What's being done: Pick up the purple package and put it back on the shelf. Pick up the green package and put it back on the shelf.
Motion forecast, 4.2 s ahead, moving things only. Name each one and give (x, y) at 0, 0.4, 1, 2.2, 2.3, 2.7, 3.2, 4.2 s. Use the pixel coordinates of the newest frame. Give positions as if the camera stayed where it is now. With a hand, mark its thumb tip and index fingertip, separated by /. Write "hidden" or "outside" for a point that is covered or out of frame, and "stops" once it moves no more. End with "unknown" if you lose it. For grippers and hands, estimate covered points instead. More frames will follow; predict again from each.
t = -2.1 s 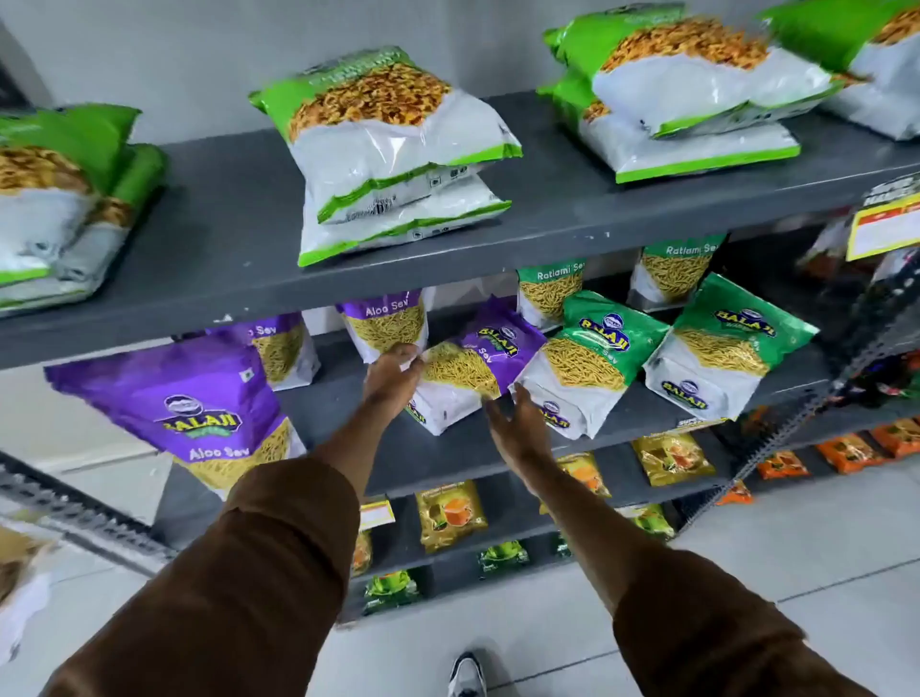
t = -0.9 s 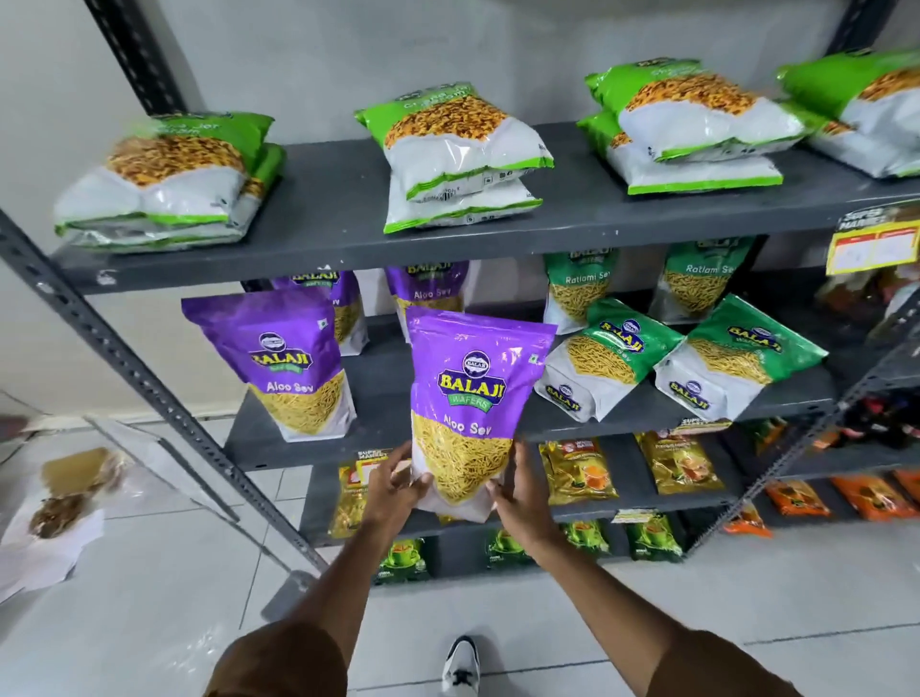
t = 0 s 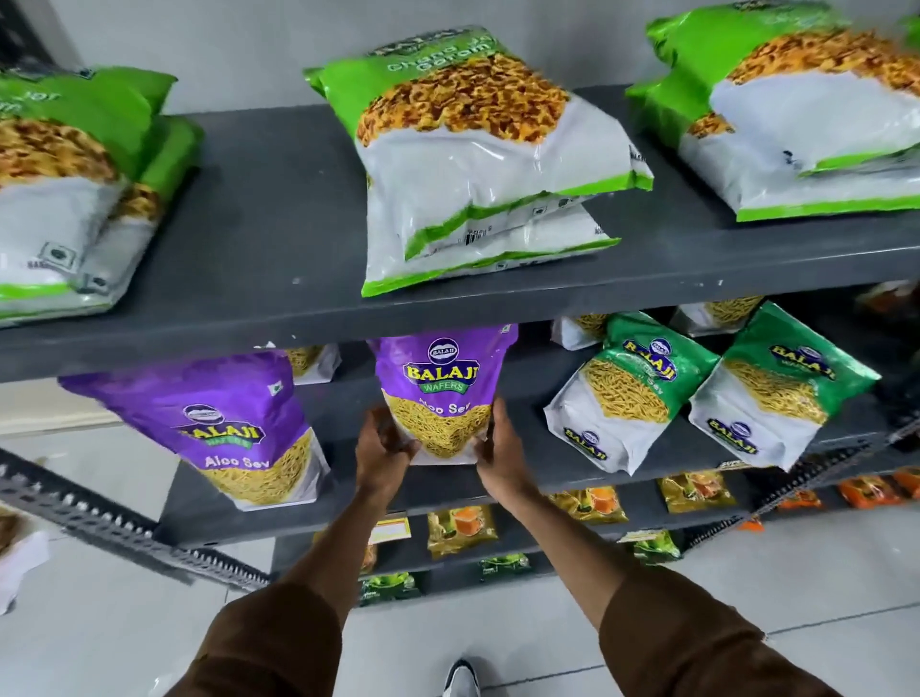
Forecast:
green Balaji Ratlami Sev pouch: (630, 391) (630, 391) (635, 390) (782, 503) (761, 487) (685, 409) (631, 372) (624, 371)
green Balaji Ratlami Sev pouch: (778, 385) (778, 385) (778, 385) (778, 385) (778, 385) (778, 385) (778, 385) (779, 405)
left hand: (419, 456)/(403, 416) (487, 460)/(475, 450) (580, 391)/(571, 399) (707, 607)/(679, 553) (700, 592)/(673, 541) (648, 495)/(632, 454) (616, 433)/(589, 394) (791, 459)/(749, 445)
right hand: (458, 427)/(473, 401) (577, 444)/(592, 392) (621, 418)/(635, 421) (823, 614)/(845, 537) (809, 592)/(822, 515) (718, 486)/(734, 414) (647, 423)/(662, 382) (828, 475)/(832, 457)

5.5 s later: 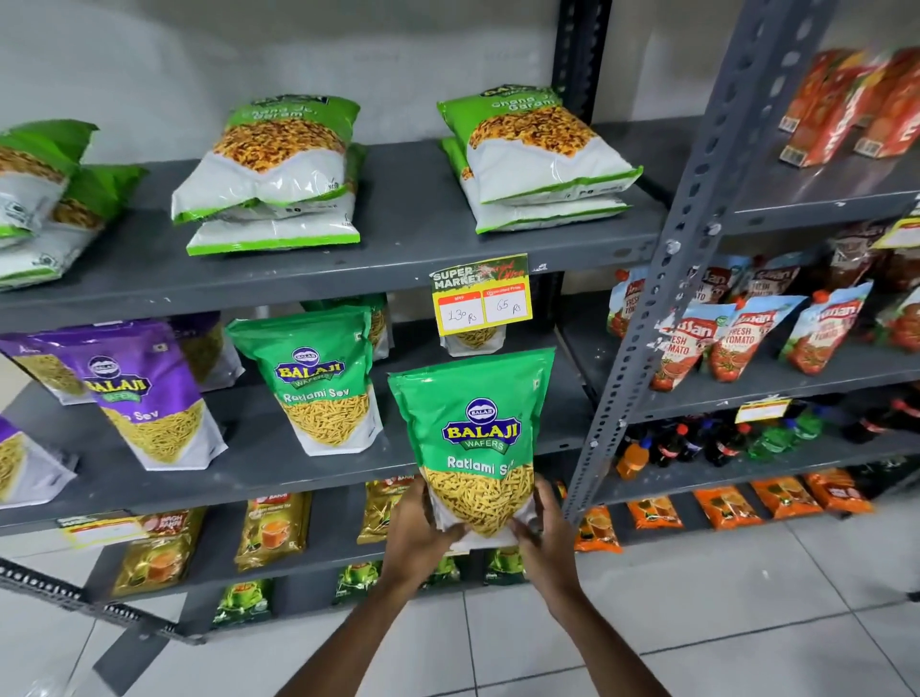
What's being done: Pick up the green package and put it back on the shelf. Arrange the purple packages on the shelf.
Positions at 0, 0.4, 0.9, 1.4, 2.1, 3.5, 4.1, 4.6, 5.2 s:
green Balaji Ratlami Sev pouch: (316, 382) (316, 382) (316, 382) (316, 382) (316, 382) (338, 375) (352, 373) stops
green Balaji Ratlami Sev pouch: (477, 448) (484, 369) (488, 362) stops
left hand: (479, 531)/(449, 480) (484, 435)/(454, 395) (479, 417)/(458, 386) (487, 416)/(430, 383) (484, 404)/(463, 398) (327, 407)/(304, 388) (232, 417)/(220, 398) (117, 409)/(90, 394) (111, 433)/(74, 410)
right hand: (509, 523)/(523, 478) (512, 433)/(516, 392) (513, 408)/(517, 378) (504, 417)/(532, 381) (512, 400)/(527, 383) (339, 399)/(374, 377) (258, 421)/(276, 394) (174, 431)/(208, 400) (140, 452)/(168, 416)

